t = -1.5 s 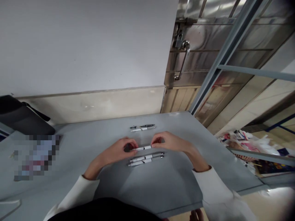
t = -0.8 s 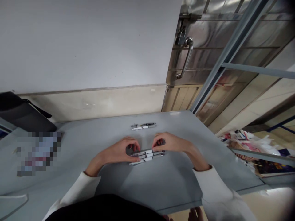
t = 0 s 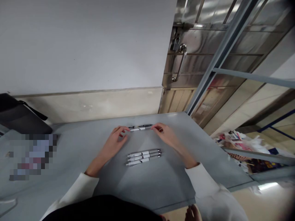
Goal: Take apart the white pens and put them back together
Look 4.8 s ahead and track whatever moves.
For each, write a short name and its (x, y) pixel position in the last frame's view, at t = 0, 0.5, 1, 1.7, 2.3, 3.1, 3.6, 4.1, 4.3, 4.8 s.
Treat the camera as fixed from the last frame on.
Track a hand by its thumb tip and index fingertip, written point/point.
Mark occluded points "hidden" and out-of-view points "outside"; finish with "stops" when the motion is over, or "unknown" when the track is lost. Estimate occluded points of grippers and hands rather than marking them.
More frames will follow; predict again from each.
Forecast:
left hand: (127, 135)/(131, 132) (126, 136)/(131, 131) (128, 133)/(131, 128) (132, 134)/(135, 132) (132, 132)/(132, 136) (131, 131)/(132, 127) (132, 132)/(133, 129) stops
right hand: (154, 129)/(151, 131) (156, 130)/(152, 127) (152, 128)/(150, 128) (150, 132)/(146, 134) (154, 133)/(147, 133) (144, 130)/(144, 128) stops

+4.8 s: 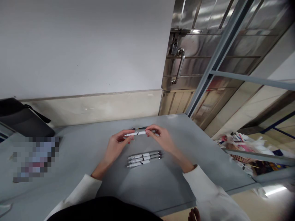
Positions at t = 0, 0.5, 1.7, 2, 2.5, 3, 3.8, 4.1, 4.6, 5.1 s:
white pen with grey grip: (138, 133) (136, 131) (133, 129) (133, 129) (134, 130) (131, 128) (133, 130) (135, 132) (129, 127) (133, 130)
thin black ink refill: hidden hidden (144, 127) (144, 128) (145, 128) (143, 125) (145, 128) (146, 130) (149, 123) (151, 120)
grey pen grip section: hidden (153, 128) (159, 123) (160, 124) hidden hidden hidden hidden hidden hidden
left hand: (133, 135)/(134, 132) (132, 134)/(134, 131) (129, 132)/(130, 129) (129, 132)/(130, 129) (130, 132)/(131, 129) (128, 131)/(128, 128) (130, 133)/(131, 130) (131, 134)/(133, 131) (127, 130)/(127, 127) (130, 133)/(131, 130)
right hand: (146, 131)/(145, 131) (149, 130)/(147, 129) (157, 123)/(155, 123) (158, 122)/(156, 123) (152, 126)/(150, 132) (157, 122)/(155, 128) (153, 126)/(152, 133) (150, 128)/(150, 135) (157, 121)/(155, 128) (157, 122)/(155, 121)

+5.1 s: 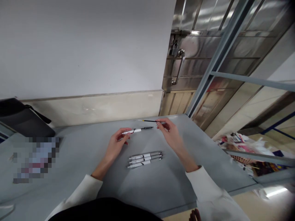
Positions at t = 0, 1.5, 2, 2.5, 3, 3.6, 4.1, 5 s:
white pen with grey grip: (134, 131) (127, 138) (123, 142) (130, 127) (131, 126) (129, 130) stops
left hand: (130, 133)/(132, 130) (123, 141)/(124, 137) (119, 145)/(120, 141) (127, 128)/(128, 126) (127, 128)/(128, 125) (127, 132)/(127, 130) stops
right hand: (157, 122)/(156, 122) (158, 124)/(156, 123) (157, 123)/(155, 123) (157, 123)/(155, 123) (157, 122)/(156, 122) (160, 120)/(157, 126) (163, 119)/(160, 130) (155, 127)/(154, 127)

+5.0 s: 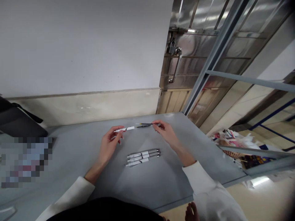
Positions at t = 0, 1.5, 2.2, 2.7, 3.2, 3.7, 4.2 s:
white pen with grey grip: (126, 129) (133, 133) (129, 130) (130, 130) (132, 132) (133, 133) (134, 134)
thin black ink refill: (147, 123) (144, 131) (141, 127) (142, 128) (143, 130) hidden hidden
grey pen grip section: (159, 126) (152, 134) (155, 123) (153, 124) (151, 127) (148, 130) hidden
left hand: (124, 131)/(124, 128) (129, 135)/(130, 132) (126, 133)/(127, 129) (126, 133)/(127, 130) (128, 135)/(129, 131) (128, 135)/(130, 132) (130, 136)/(131, 133)
right hand: (153, 125)/(152, 125) (149, 124)/(146, 133) (154, 124)/(152, 122) (152, 125)/(150, 124) (148, 128)/(147, 127) (145, 131)/(144, 130) (145, 130)/(143, 131)

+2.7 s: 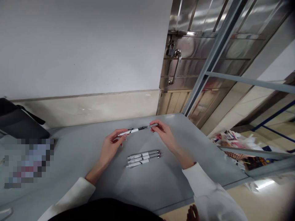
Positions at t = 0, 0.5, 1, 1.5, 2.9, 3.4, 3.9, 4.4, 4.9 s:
white pen with grey grip: (130, 131) (132, 133) (133, 134) (135, 135) stops
grey pen grip section: (153, 125) (152, 128) (148, 131) hidden hidden hidden hidden hidden hidden
right hand: (153, 126)/(151, 125) (149, 129)/(147, 128) (145, 132)/(144, 131) stops

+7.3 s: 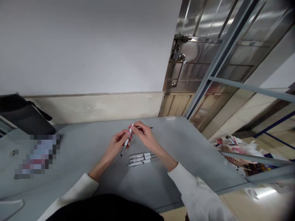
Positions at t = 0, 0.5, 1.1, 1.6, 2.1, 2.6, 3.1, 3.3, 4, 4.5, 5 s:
white pen with grey grip: (128, 138) (162, 121) (161, 122) (162, 122) (164, 122) (163, 122) (149, 120) (138, 132) (138, 133) (142, 146) (143, 150)
left hand: (130, 132)/(133, 136) (128, 131)/(135, 135) (128, 131)/(134, 136) (127, 132)/(132, 137) (128, 134)/(133, 138) (128, 133)/(133, 138) (130, 135)/(132, 132) (133, 137)/(132, 131) (129, 133)/(129, 135) (135, 147)/(135, 148) (135, 153)/(136, 152)
right hand: (132, 126)/(130, 128) (170, 107)/(167, 112) (168, 111)/(168, 115) (168, 112)/(168, 115) (171, 111)/(170, 115) (172, 111)/(171, 116) (148, 120)/(149, 118) (139, 133)/(140, 132) (150, 129)/(149, 132) (152, 143)/(149, 146) (152, 149)/(151, 150)

